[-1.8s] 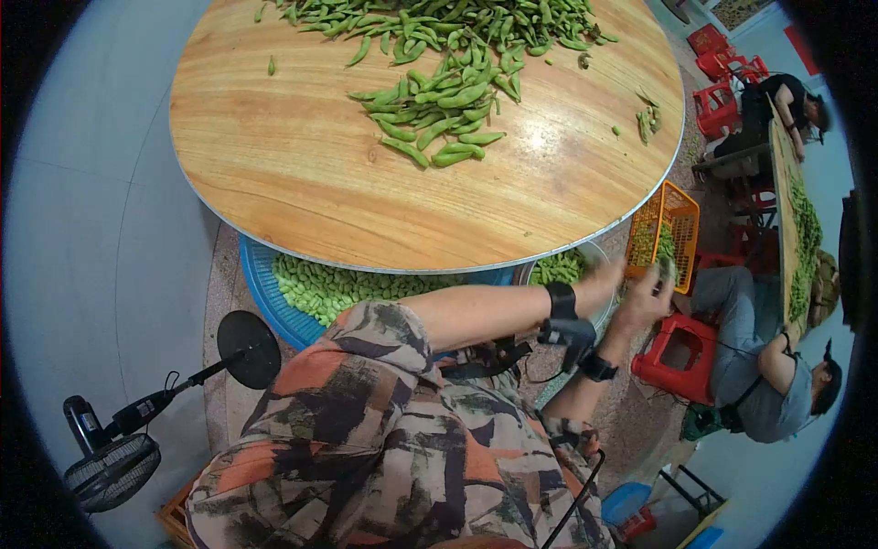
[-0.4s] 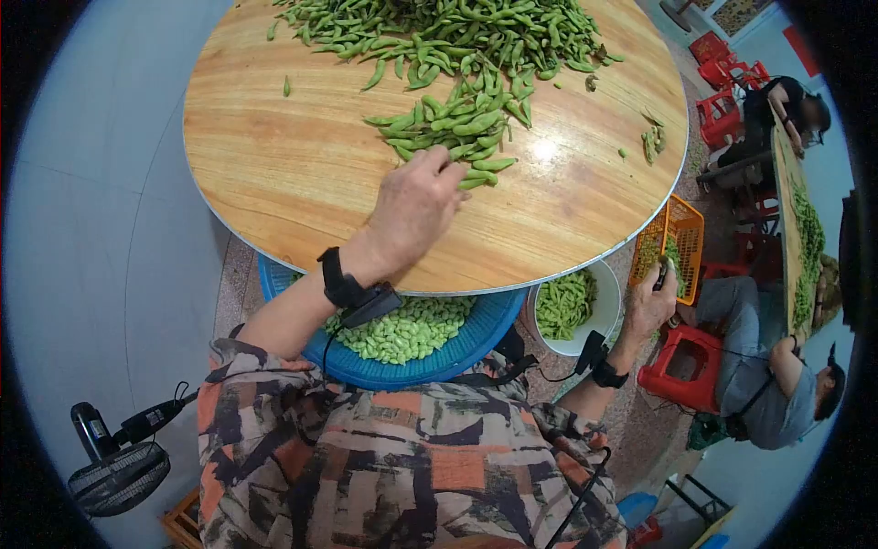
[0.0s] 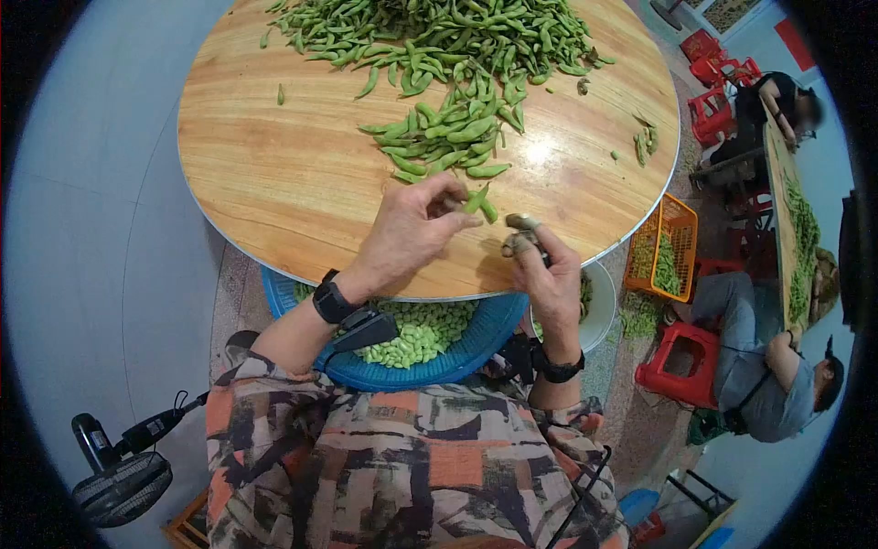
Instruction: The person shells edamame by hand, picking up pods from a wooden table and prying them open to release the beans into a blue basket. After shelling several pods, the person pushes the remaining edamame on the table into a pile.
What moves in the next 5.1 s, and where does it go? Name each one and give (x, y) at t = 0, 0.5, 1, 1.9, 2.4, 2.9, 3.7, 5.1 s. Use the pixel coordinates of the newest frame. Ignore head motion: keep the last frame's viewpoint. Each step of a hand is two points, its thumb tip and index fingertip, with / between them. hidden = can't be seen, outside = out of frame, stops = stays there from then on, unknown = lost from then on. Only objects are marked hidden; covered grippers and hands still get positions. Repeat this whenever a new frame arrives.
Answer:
green edamame pod: (475, 202) (481, 233) (477, 239) (462, 236) (632, 272) hidden hidden hidden
left hand: (470, 218)/(463, 206) (464, 248)/(462, 239) (456, 256)/(457, 254) (452, 252)/(467, 220) (389, 253)/(400, 239) (458, 211)/(465, 198) (373, 327)/(380, 320) (576, 301)/(576, 296)
right hand: (525, 238)/(518, 216) (484, 242)/(469, 234) (482, 254)/(467, 241) (470, 263)/(465, 250) (632, 288)/(637, 275) (620, 277)/(623, 260) (598, 277)/(599, 258) (621, 272)/(623, 261)

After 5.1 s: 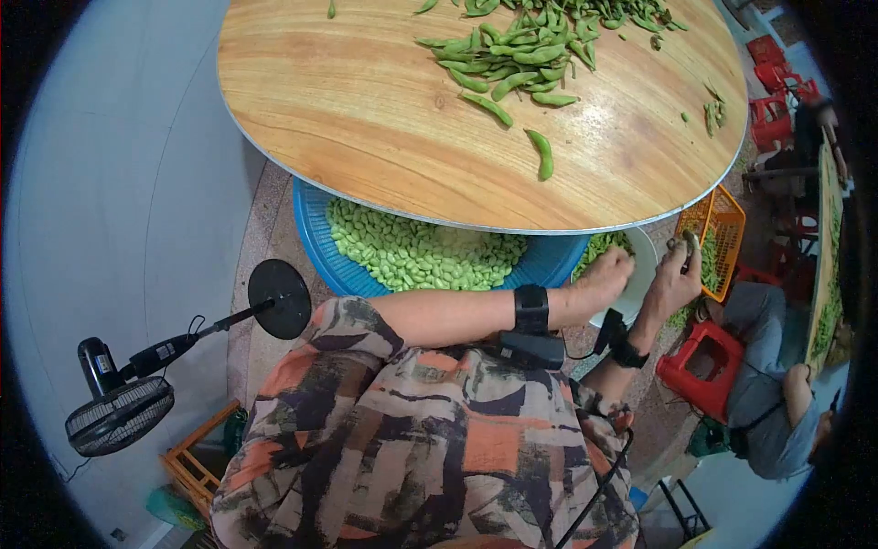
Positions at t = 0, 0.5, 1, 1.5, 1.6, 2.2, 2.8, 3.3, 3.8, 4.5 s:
curved green edamame pod: (543, 154) (543, 154) (575, 155) (549, 184) (541, 190) (526, 195) (518, 160) (527, 183) (515, 202) (535, 182)
left hand: (629, 263)/(628, 260) (560, 195)/(577, 187) (551, 166)/(566, 151) (524, 200)/(521, 187) (515, 207)/(511, 191) (523, 217)/(522, 191) (502, 187)/(507, 176) (523, 168)/(525, 194) (504, 208)/(516, 206) (513, 190)/(515, 189)
right hand: (678, 243)/(681, 232) (678, 233)/(679, 222) (640, 212)/(642, 190) (550, 214)/(531, 192) (544, 222)/(525, 195) (536, 212)/(520, 215) (534, 193)/(523, 183) (544, 169)/(532, 162) (529, 198)/(520, 174) (546, 194)/(526, 183)

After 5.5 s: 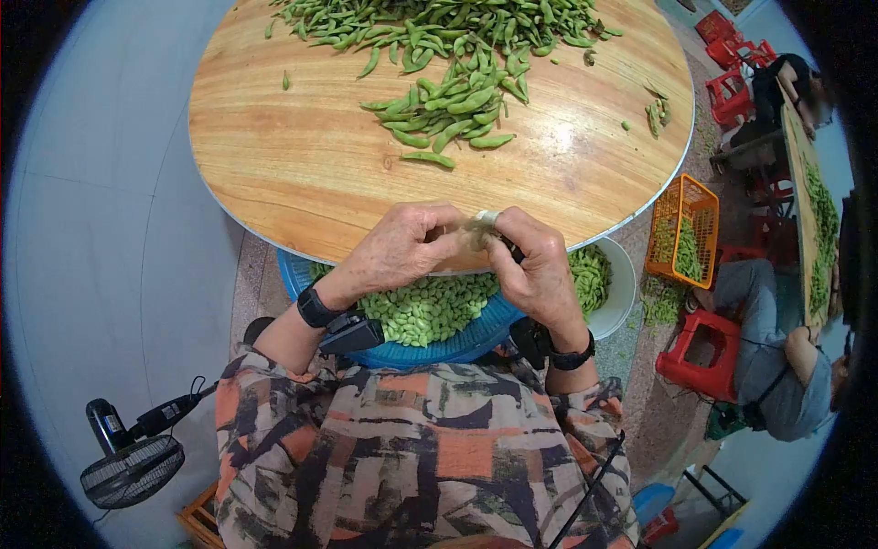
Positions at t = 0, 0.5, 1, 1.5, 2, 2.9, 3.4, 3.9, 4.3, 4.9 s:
long green edamame pod: (429, 159) (429, 159) (438, 158) (469, 199) (475, 211) (489, 211) (484, 206) (479, 219) (483, 214) (473, 206)
left hand: (465, 239)/(465, 236) (451, 241)/(478, 225) (427, 162)/(430, 147) (453, 211)/(450, 210) (460, 207)/(465, 223) (460, 204)/(468, 199) (466, 218)/(463, 217) (478, 226)/(474, 225) (470, 223)/(467, 209) (466, 207)/(479, 217)
right hand: (494, 242)/(485, 226) (504, 232)/(496, 215) (621, 253)/(620, 235) (478, 215)/(462, 208) (495, 213)/(478, 211) (508, 212)/(490, 204) (490, 222)/(473, 220) (489, 236)/(481, 240) (492, 232)/(490, 221) (481, 234)/(479, 219)

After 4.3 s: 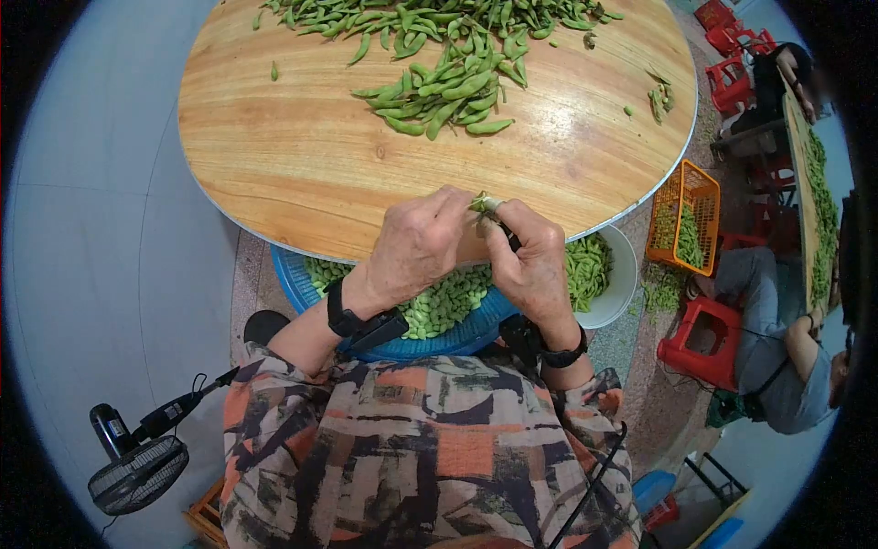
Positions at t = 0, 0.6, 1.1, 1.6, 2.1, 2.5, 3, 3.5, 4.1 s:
long green edamame pod: (480, 205) (469, 196) (476, 204) (581, 236) hidden hidden hidden hidden hidden
green edamame pod: (488, 126) (488, 126) (488, 126) (488, 126) (494, 126) (486, 182) (483, 205) (480, 197) (473, 194)
left hand: (467, 215)/(463, 200) (462, 197)/(477, 207) (469, 209)/(485, 205) (441, 201)/(479, 222) (478, 137)/(481, 123) (476, 204)/(470, 194) (471, 226)/(464, 226) (469, 205)/(469, 220) (454, 205)/(473, 201)
right hand: (490, 224)/(488, 212) (478, 226)/(476, 211) (493, 214)/(492, 205) (589, 240)/(577, 226) (633, 240)/(636, 219) (512, 199)/(493, 183) (500, 206)/(480, 204) (495, 214)/(489, 203) (493, 202)/(489, 187)

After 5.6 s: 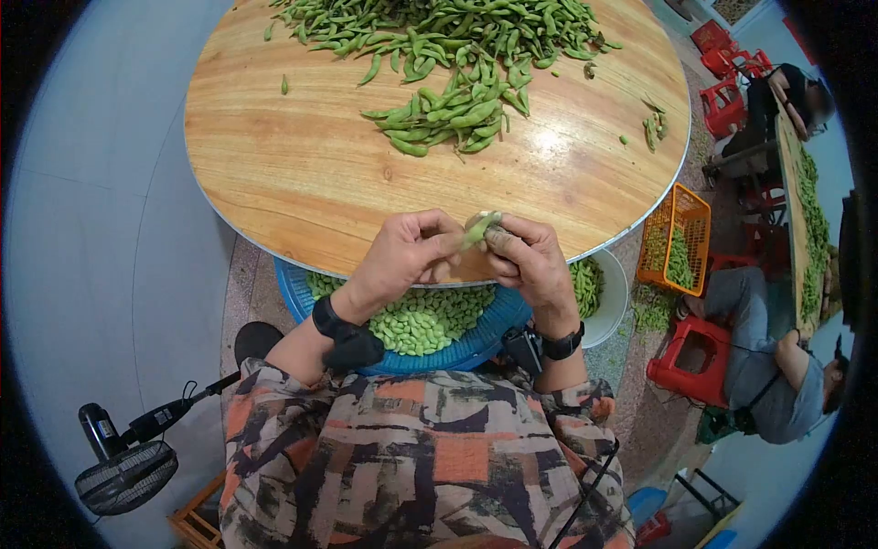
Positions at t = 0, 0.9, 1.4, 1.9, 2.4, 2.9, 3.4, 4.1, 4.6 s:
green edamame pod: (479, 231) (459, 232) (461, 242) (622, 275) (636, 279) hidden hidden hidden hidden
short green edamame pod: (407, 147) (407, 147) (407, 147) (415, 150) (430, 182) (472, 243) (470, 247) (461, 227) (462, 224)
left hand: (459, 242)/(460, 245) (450, 231)/(459, 242) (448, 252)/(472, 243) (405, 164)/(412, 152) (415, 186)/(421, 171) (465, 250)/(461, 253) (475, 253)/(471, 256) (453, 224)/(466, 226) (456, 225)/(480, 223)
right hand: (493, 231)/(474, 228) (473, 248)/(470, 235) (481, 249)/(474, 235) (632, 277)/(626, 264) (636, 286)/(639, 271) (487, 256)/(474, 237) (484, 253)/(472, 240) (476, 237)/(472, 217) (477, 243)/(476, 224)

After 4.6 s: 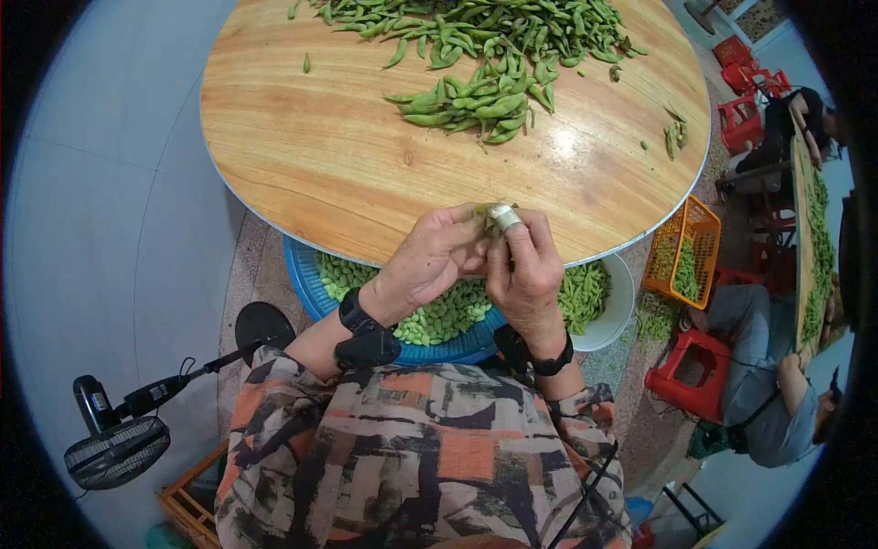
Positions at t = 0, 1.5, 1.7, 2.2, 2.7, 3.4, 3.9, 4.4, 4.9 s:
bunch of green edamame pods: (476, 106) (492, 123) (486, 148) stops
green edamame pod: hidden hidden hidden (407, 151) (484, 215) (491, 241) (486, 224) (489, 209) (583, 265)
left hand: (476, 215)/(501, 215) (455, 146)/(472, 115) (450, 191)/(463, 151) (409, 162)/(405, 150) (469, 229)/(474, 218) (472, 250)/(472, 253) (475, 233)/(476, 227) (477, 218)/(490, 219) (465, 317)/(486, 308)
right hand: (497, 235)/(497, 215) (633, 267)/(633, 247) (608, 263)/(606, 243) (539, 249)/(534, 226) (497, 229)/(483, 211) (505, 242)/(485, 236) (495, 245)/(490, 235) (492, 236)/(490, 215) (588, 274)/(581, 257)

